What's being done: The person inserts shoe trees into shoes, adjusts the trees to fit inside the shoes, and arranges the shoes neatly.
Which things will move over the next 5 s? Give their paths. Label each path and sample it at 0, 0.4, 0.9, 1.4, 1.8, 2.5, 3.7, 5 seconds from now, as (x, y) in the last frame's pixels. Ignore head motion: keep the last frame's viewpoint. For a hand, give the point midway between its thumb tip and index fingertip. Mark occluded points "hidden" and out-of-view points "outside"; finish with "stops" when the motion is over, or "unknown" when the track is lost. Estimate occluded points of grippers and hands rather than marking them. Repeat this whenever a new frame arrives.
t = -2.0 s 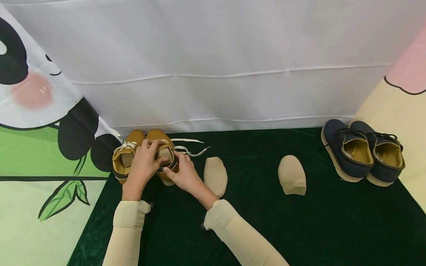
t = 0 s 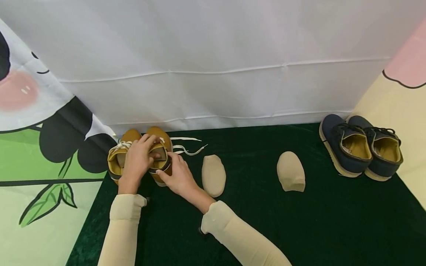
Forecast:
left hand: (154, 147) (153, 148) (151, 148) (150, 148) (148, 148) (150, 149) (155, 164) (201, 171)
right hand: (158, 161) (160, 163) (181, 165) (214, 162) (248, 158) (303, 154) (351, 160) (355, 159)

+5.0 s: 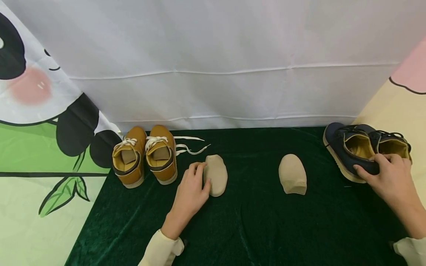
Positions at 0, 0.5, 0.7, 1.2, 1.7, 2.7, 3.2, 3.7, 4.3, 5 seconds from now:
beige shoe tree: (216, 175) (216, 175) (216, 175) (216, 175) (217, 176) (208, 176) (200, 176) (202, 178) (207, 180) (215, 182)
navy shoe with yellow lining: (349, 151) (349, 153) (346, 152) (333, 150) (308, 149) (264, 152) (247, 155) (233, 159) (228, 160) (227, 160)
navy shoe with yellow lining: (387, 148) (387, 148) (384, 147) (369, 144) (343, 141) (295, 143) (277, 148) (260, 152) (255, 161) (254, 163)
left hand: (203, 170) (209, 166) (207, 166) (208, 167) (210, 167) (195, 175) (187, 181) (188, 185) (193, 187) (202, 190)
right hand: (358, 164) (358, 166) (358, 167) (343, 169) (319, 170) (273, 174) (251, 178) (234, 181) (227, 186) (226, 189)

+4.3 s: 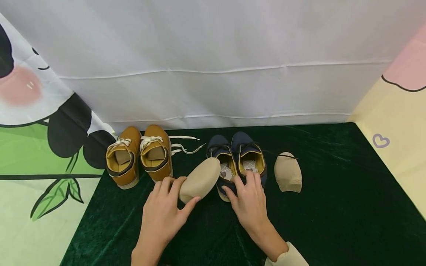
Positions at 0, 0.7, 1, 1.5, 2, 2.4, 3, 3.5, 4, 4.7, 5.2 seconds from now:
beige shoe tree: (201, 180) (208, 182) (210, 183) (213, 186) (216, 188) (219, 187) (221, 186) (222, 182) stops
left hand: (187, 188) (196, 190) (198, 190) (201, 192) (205, 193) (210, 192) (213, 189) (215, 184) (217, 179) (216, 184) (219, 181)
right hand: (221, 185) (220, 188) (221, 190) (229, 182) (231, 167) (223, 160) stops

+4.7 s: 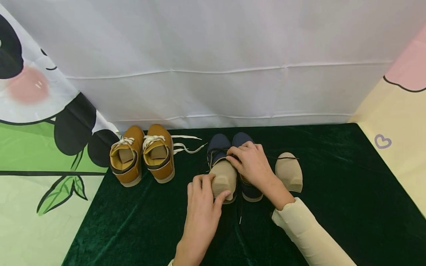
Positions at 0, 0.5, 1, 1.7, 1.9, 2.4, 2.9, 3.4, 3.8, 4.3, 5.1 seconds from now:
beige shoe tree: (223, 180) (224, 178) (225, 175) (226, 173) stops
left hand: (216, 182) (219, 180) (219, 176) (218, 171) (218, 170) (212, 174) (213, 172) (217, 168) stops

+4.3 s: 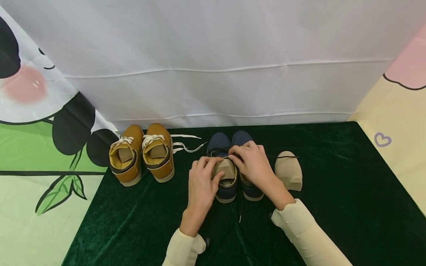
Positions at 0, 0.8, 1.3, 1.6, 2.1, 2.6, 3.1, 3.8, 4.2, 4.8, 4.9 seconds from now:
left hand: (218, 166) (217, 166) (218, 162) (222, 161) (224, 160) (223, 160) (222, 159) (218, 157) (217, 154) stops

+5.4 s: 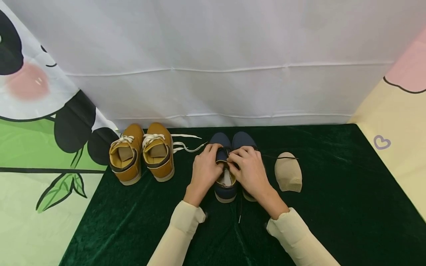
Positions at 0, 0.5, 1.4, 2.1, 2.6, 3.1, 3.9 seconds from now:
left hand: (216, 153) (218, 153) (216, 154) (222, 153) (238, 155) stops
right hand: (221, 162) (221, 164) (222, 162) (234, 163) (244, 164) (261, 165) (276, 174)

